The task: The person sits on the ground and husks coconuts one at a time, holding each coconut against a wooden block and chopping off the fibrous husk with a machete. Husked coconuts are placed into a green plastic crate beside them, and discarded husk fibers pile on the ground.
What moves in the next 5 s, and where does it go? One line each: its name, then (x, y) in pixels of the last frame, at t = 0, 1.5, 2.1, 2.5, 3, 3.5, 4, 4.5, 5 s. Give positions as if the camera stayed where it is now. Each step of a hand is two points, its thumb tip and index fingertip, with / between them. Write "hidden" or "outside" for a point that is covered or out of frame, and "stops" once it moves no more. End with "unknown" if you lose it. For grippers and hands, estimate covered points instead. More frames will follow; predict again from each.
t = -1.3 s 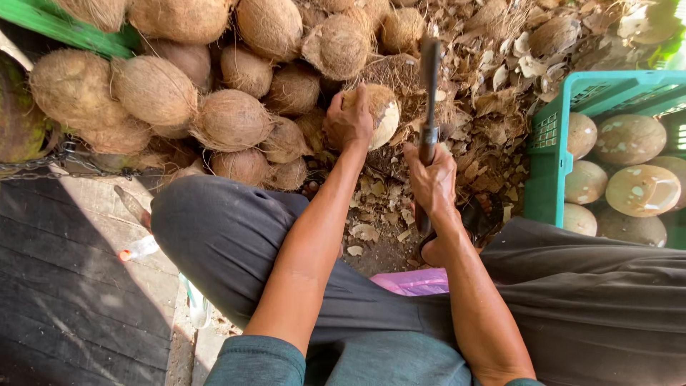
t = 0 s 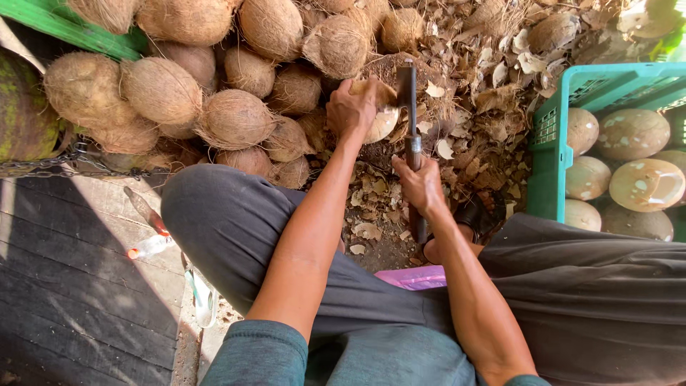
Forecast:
wooden-handled machete: (413, 143) (432, 134) (418, 137) (424, 142) (434, 137) (431, 136) (442, 128) (440, 145) (415, 142)
left hand: (373, 77)/(353, 84) (373, 81)/(349, 87) (369, 85)/(354, 82) (370, 77)/(365, 92) stops

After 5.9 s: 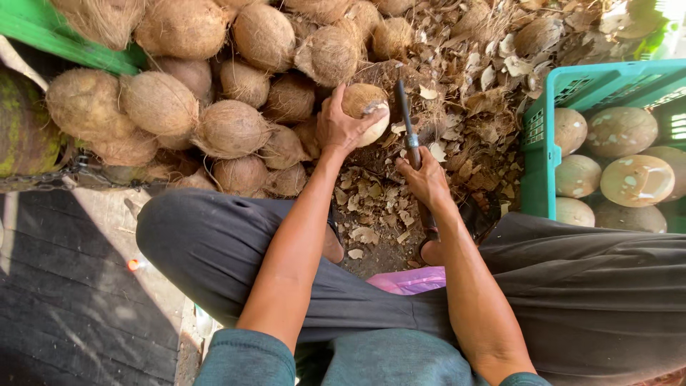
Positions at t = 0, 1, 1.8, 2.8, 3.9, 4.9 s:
wooden-handled machete: (412, 142) (408, 144) (405, 141) (403, 145) (412, 145) (416, 128)
left hand: (374, 106)/(338, 83) (360, 76)/(356, 87) (360, 80)/(352, 86) (361, 89)/(352, 91) (359, 83)/(360, 101) (357, 85)/(355, 103)
right hand: (400, 163)/(410, 165) (395, 147)/(402, 161) (394, 152)/(398, 165) (388, 168)/(396, 175) (403, 155)/(416, 171) (401, 149)/(414, 166)

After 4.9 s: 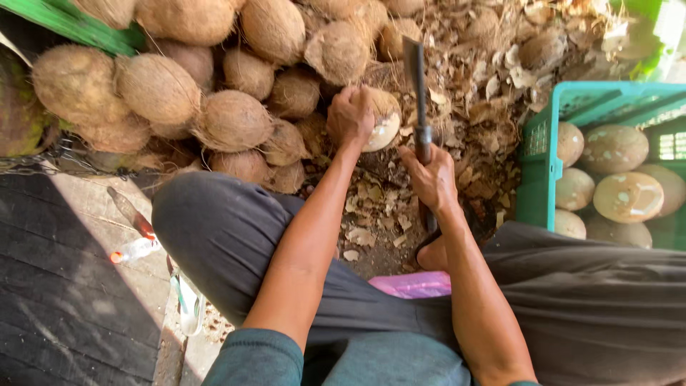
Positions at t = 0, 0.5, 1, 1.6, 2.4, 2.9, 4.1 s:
wooden-handled machete: (423, 134) (457, 140) (407, 147) (427, 132) (411, 147) (404, 151) (410, 151)
left hand: (365, 86)/(361, 105) (364, 87)/(359, 106) (365, 86)/(360, 105) (365, 88)/(362, 108) (374, 95)/(357, 106) (372, 99)/(350, 102) (384, 101)/(352, 94)
right hand: (406, 154)/(418, 171) (413, 148)/(420, 164) (397, 153)/(406, 170) (401, 155)/(410, 173) (395, 169)/(402, 177) (396, 167)/(399, 179) (394, 166)/(406, 174)

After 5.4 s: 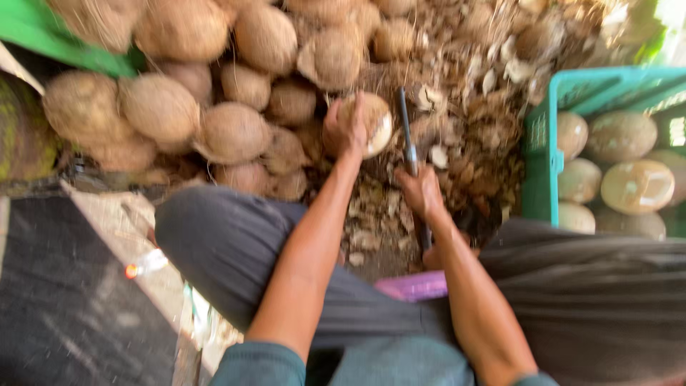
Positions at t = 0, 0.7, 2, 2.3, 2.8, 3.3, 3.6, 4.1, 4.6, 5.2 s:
partly shelled coconut: (363, 124) (377, 113) (382, 108) (384, 91) (388, 85) (390, 80) (391, 76) (396, 80) (387, 94) (384, 98)
wooden-handled machete: (411, 153) (435, 129) (472, 114) (473, 107) (459, 123) (471, 106) (467, 106) (524, 64) (458, 125) (440, 137)
left hand: (359, 100)/(344, 107) (371, 80)/(354, 92) (393, 73)/(349, 68) (379, 40)/(370, 70) (392, 29)/(371, 46) (390, 23)/(373, 44) (392, 14)/(369, 35) (396, 31)/(378, 48) (391, 52)/(371, 60) (399, 66)/(369, 68)
right hand: (396, 172)/(399, 182) (416, 146)/(425, 164) (448, 139)/(453, 145) (449, 132)/(457, 147) (446, 123)/(455, 143) (445, 126)/(459, 148) (446, 112)/(458, 138) (469, 92)/(481, 122) (433, 143)/(443, 160) (421, 148)/(430, 163)

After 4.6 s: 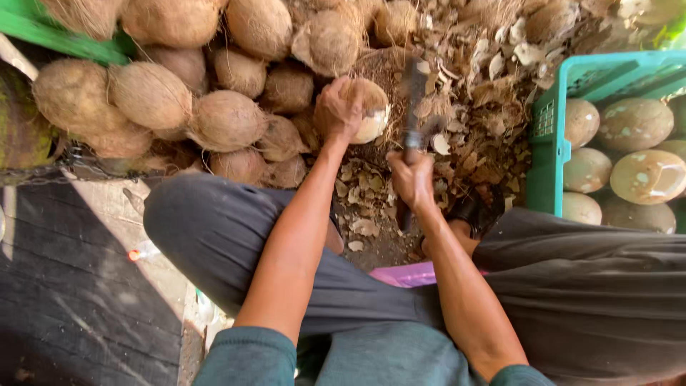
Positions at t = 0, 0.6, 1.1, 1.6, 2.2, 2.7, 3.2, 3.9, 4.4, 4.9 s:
wooden-handled machete: (412, 139) (400, 147) (426, 130) (412, 137) (396, 150) (404, 142) (416, 128) (403, 139) (398, 144) (430, 122)
left hand: (360, 80)/(348, 81) (367, 90)/(347, 88) (368, 95)/(345, 89) (365, 100)/(341, 86) (352, 82)/(344, 87) (348, 78)/(345, 90) (347, 77)/(347, 88) (349, 83)/(346, 88) stops
right hand: (393, 152)/(400, 166) (385, 156)/(392, 167) (391, 152)/(396, 164) (393, 160)/(402, 168) (385, 166)/(397, 182) (385, 161)/(393, 175) (388, 149)/(398, 168) (392, 162)/(400, 171) (385, 163)/(394, 175) (397, 148)/(404, 159)

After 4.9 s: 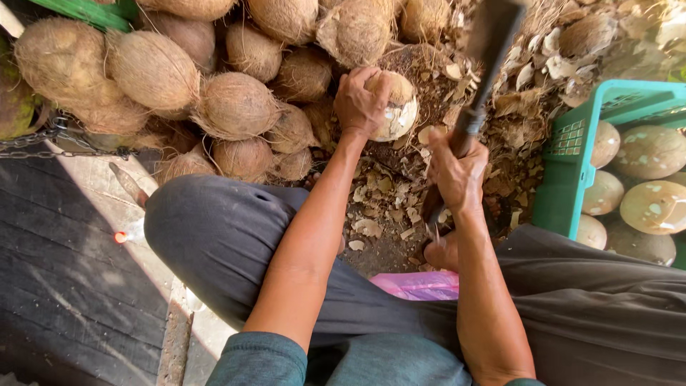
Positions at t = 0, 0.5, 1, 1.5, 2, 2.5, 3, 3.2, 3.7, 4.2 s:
wooden-handled machete: (469, 120) (428, 142) (442, 134) (433, 141) (428, 143) (431, 134) (444, 133) (438, 138) (432, 144) (432, 145)
left hand: (387, 68)/(377, 71) (387, 73)/(379, 79) (393, 71)/(381, 74) (392, 73)/(381, 78) (395, 75)/(379, 76) (396, 79)/(381, 76) (410, 98)/(387, 81) (401, 90)/(380, 83) (393, 82)/(362, 81) (402, 92)/(368, 80)
right hand: (430, 144)/(435, 156) (408, 160)/(421, 174) (422, 151)/(429, 164) (417, 165)/(423, 174) (409, 166)/(418, 176) (419, 159)/(427, 170) (424, 165)/(430, 176) (425, 155)/(437, 168) (422, 158)/(428, 174) (417, 162)/(428, 179)

